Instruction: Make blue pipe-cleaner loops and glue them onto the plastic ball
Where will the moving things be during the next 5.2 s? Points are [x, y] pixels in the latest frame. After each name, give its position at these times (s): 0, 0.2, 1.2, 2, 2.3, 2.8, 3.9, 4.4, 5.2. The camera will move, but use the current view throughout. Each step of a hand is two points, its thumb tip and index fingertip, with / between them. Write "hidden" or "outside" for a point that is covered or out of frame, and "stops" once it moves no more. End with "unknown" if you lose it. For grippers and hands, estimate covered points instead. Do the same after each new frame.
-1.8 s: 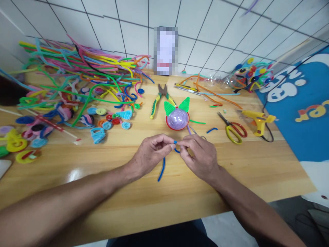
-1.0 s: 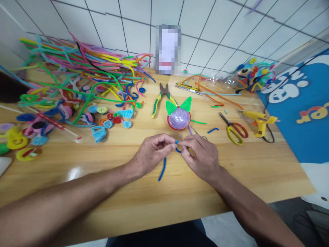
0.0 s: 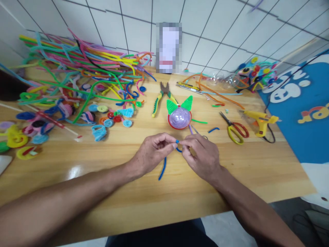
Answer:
short blue pipe-cleaner loop: [179, 146] [179, 146] [178, 146] [179, 138] [180, 136] [178, 137] stops
left hand: [178, 146]/[177, 145] [178, 146]/[177, 146] [177, 146]/[177, 146] [179, 137]/[176, 137] [181, 136]/[177, 135] [178, 136]/[176, 137] [176, 138]/[176, 139] stops
right hand: [185, 143]/[180, 145] [185, 143]/[180, 146] [185, 143]/[180, 145] [185, 134]/[180, 137] [186, 133]/[181, 135] [183, 134]/[178, 135] stops

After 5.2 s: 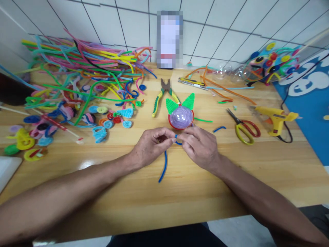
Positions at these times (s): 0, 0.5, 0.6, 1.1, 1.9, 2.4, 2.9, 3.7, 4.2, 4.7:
short blue pipe-cleaner loop: [178, 140] [178, 140] [178, 140] [180, 139] [180, 140] stops
purple plastic ball with green ears and red rim: [181, 117] [181, 117] [181, 117] [181, 117] [181, 117] [181, 117] [181, 117] [181, 117] [181, 117] [176, 110]
right hand: [185, 137]/[178, 138] [185, 137]/[177, 138] [185, 137]/[177, 138] [181, 137]/[179, 135] [184, 136]/[179, 138] [183, 135]/[183, 137] [182, 136]/[181, 139] [181, 137]/[180, 140] [182, 137]/[181, 136] [179, 141]/[179, 140]

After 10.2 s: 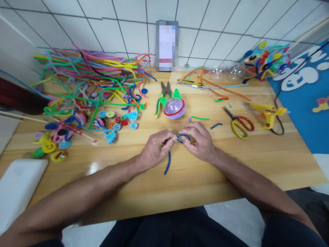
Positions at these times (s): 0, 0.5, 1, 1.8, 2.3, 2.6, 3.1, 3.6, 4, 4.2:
short blue pipe-cleaner loop: [184, 139] [184, 137] [182, 136] [180, 132] [182, 135] stops
left hand: [176, 138]/[176, 144] [176, 137]/[174, 142] [176, 137]/[173, 142] [172, 132]/[169, 138] [174, 134]/[173, 139] stops
right hand: [182, 136]/[179, 135] [182, 138]/[179, 134] [181, 138]/[179, 139] [189, 134]/[184, 131] [189, 135]/[185, 137] [189, 135]/[185, 138] [191, 135]/[184, 137] [191, 135]/[185, 137] [190, 134]/[186, 133] [190, 135]/[184, 136]

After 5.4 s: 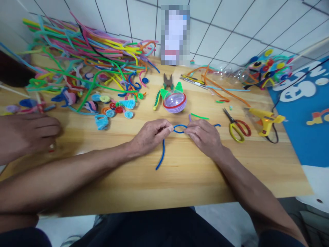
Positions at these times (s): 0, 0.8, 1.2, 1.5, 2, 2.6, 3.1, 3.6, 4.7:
left hand: [171, 129]/[169, 134] [173, 127]/[169, 133] [172, 129]/[169, 133] [173, 127]/[168, 131] [174, 128]/[170, 133] [175, 128]/[171, 134] [177, 129]/[171, 134] [175, 131]/[172, 136] [163, 119]/[166, 126]
right hand: [186, 131]/[182, 133] [186, 132]/[181, 134] [185, 133]/[181, 135] [184, 132]/[184, 130] [184, 128]/[186, 134] [184, 129]/[186, 135] [183, 129]/[185, 135] [183, 128]/[185, 134] [179, 139]/[173, 128]

